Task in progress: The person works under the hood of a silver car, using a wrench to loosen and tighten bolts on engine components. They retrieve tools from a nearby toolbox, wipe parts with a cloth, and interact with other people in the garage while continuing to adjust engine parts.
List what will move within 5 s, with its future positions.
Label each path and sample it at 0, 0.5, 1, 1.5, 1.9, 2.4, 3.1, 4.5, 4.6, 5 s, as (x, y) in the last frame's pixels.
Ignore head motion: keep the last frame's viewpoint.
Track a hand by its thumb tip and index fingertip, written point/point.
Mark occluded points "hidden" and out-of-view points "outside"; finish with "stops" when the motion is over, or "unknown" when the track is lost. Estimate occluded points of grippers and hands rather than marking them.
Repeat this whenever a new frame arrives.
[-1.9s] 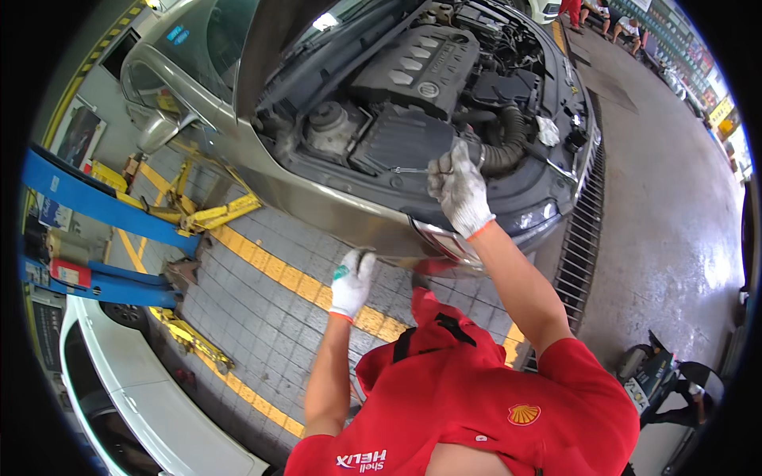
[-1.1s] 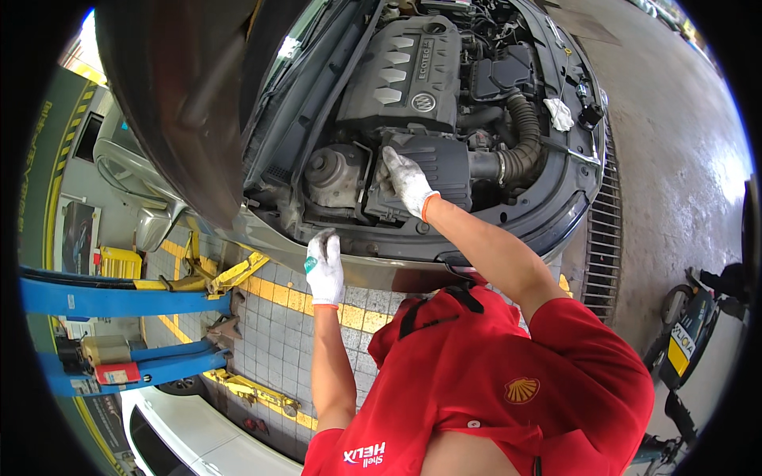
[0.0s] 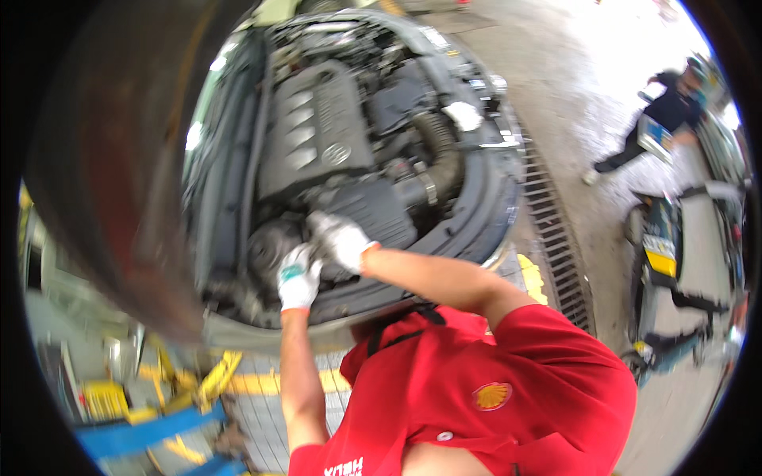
L-shaped metal socket wrench: hidden hidden (302, 223) (305, 236) (300, 248) (304, 238) (307, 238) (327, 254) (333, 261) (425, 312)
left hand: (317, 261)/(311, 248) (314, 258)/(302, 255) (316, 262)/(315, 249) (314, 265)/(314, 251) (320, 266)/(309, 259) (318, 265)/(311, 258) (319, 261)/(308, 260) (323, 262)/(317, 255) (329, 265)/(321, 257) (403, 326)/(397, 318)
right hand: (317, 240)/(315, 228) (282, 255)/(284, 248) (300, 219)/(308, 224) (312, 242)/(297, 235) (312, 258)/(302, 253) (313, 259)/(302, 240) (314, 216)/(315, 260) (346, 221)/(329, 251) (361, 226)/(341, 258) (465, 271)/(450, 306)

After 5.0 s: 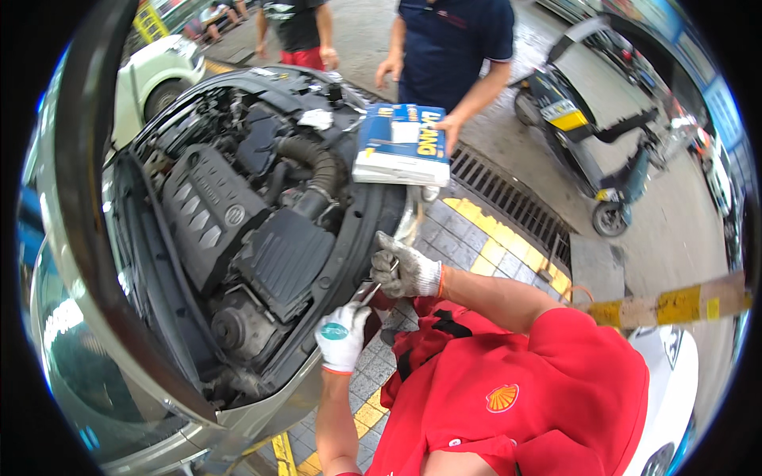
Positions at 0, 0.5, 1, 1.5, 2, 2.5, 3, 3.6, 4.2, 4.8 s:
L-shaped metal socket wrench: (376, 287) (479, 300) (590, 258) (618, 206) (658, 213) (682, 218) (699, 242) (711, 282) (717, 312) (708, 368)
left hand: (368, 310)/(360, 309) (457, 313)/(448, 314) (573, 260)/(570, 255) (612, 195)/(613, 195) (655, 202)/(651, 205) (684, 205)/(682, 212) (702, 233)/(700, 238) (715, 274)/(715, 276) (719, 310)/(718, 313) (710, 364)/(709, 364)
right hand: (383, 231)/(392, 267) (497, 258)/(495, 283) (615, 240)/(606, 257) (629, 221)/(623, 216) (651, 214)/(646, 218) (680, 228)/(681, 224) (696, 246)/(697, 243) (708, 276)/(711, 275) (715, 310)/(716, 310) (712, 377)/(713, 374)

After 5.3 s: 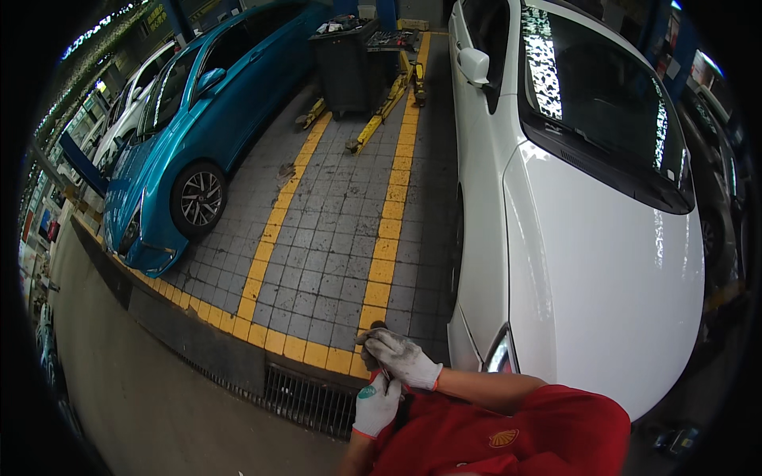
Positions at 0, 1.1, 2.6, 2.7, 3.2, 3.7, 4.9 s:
L-shaped metal socket wrench: (382, 368) hidden hidden hidden hidden (374, 55) (384, 38)
left hand: (396, 379)/(394, 381) (358, 86)/(361, 90) (382, 46)/(381, 49) (384, 49)/(382, 52) (385, 56)/(383, 57) (387, 56)/(386, 56) (355, 41)/(352, 41)
right hand: (375, 356)/(364, 340) (361, 78)/(357, 74) (403, 31)/(402, 33) (407, 32)/(406, 34) (401, 33)/(400, 34) (395, 41)/(395, 41) (391, 38)/(387, 37)

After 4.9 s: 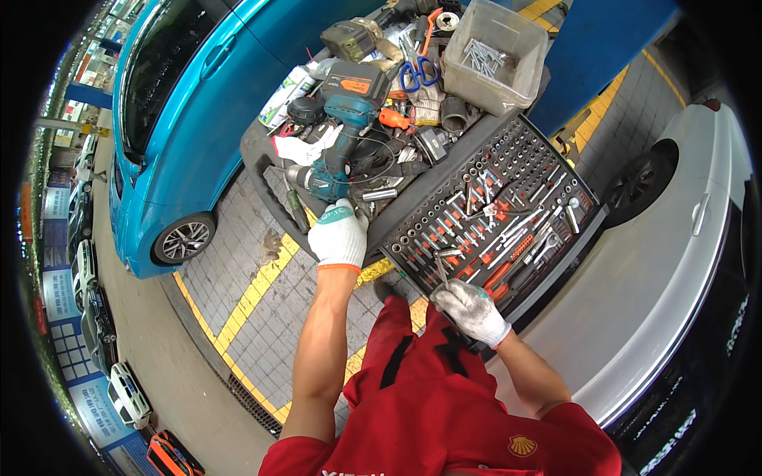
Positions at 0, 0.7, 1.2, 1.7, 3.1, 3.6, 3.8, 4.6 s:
L-shaped metal socket wrench: (442, 273) (268, 373) (234, 426) (200, 438) outside outside outside outside
left hand: (359, 211)/(345, 212) (231, 369)/(240, 375) (225, 434)/(231, 430) (216, 451)/(217, 447) outside outside outside outside
right hand: (447, 310)/(436, 299) (317, 380)/(296, 378) (247, 419)/(241, 423) (180, 426)/(191, 432) outside outside outside outside

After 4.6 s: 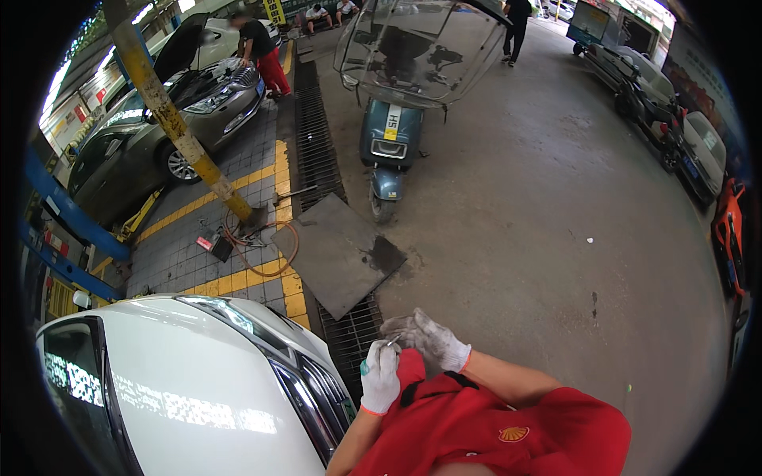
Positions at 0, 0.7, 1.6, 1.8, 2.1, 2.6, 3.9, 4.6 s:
L-shaped metal socket wrench: (393, 342) hidden (254, 97) (254, 91) (239, 90) (212, 104) (193, 119) (194, 118)
left hand: (393, 352)/(397, 349) (305, 183)/(309, 180) (253, 99)/(257, 104) (251, 99)/(254, 103) (240, 105)/(242, 107) (213, 106)/(217, 109) (196, 119)/(198, 126) (198, 117)/(199, 125)
right hand: (415, 312)/(386, 324) (299, 178)/(295, 175) (255, 92)/(254, 98) (258, 80)/(253, 86) (250, 79)/(244, 84) (205, 96)/(211, 94) (186, 114)/(188, 117) (188, 113)/(189, 117)

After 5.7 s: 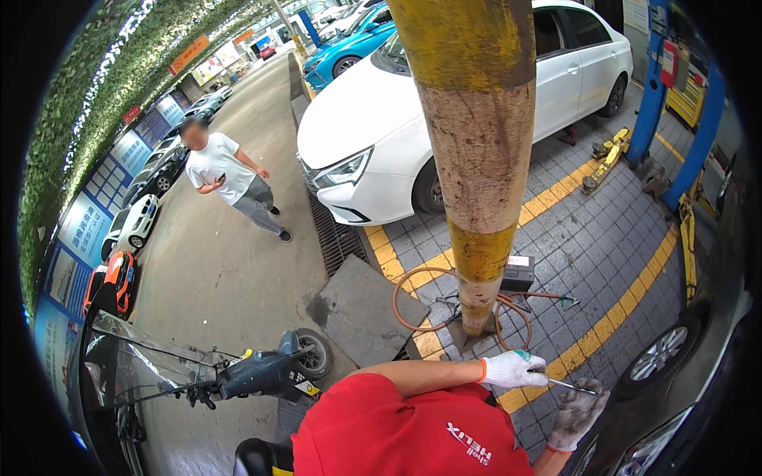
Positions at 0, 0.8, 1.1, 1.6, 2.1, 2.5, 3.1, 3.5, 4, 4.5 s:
L-shaped metal socket wrench: (568, 386) (569, 390) (570, 390) (569, 390) (550, 396) (557, 445) outside hidden hidden hidden
left hand: (546, 382)/(535, 376) (547, 384)/(534, 381) (548, 381)/(534, 385) (547, 379)/(533, 386) (520, 392)/(525, 392) (536, 424)/(527, 426) (591, 436)/(581, 437) (673, 417)/(671, 413) (702, 397)/(707, 391) (706, 392)/(710, 383)
right hand: (603, 394)/(595, 388) (604, 398)/(595, 390) (605, 399)/(595, 392) (604, 399)/(594, 391) (587, 412)/(578, 396) (575, 454)/(564, 447) outside unknown

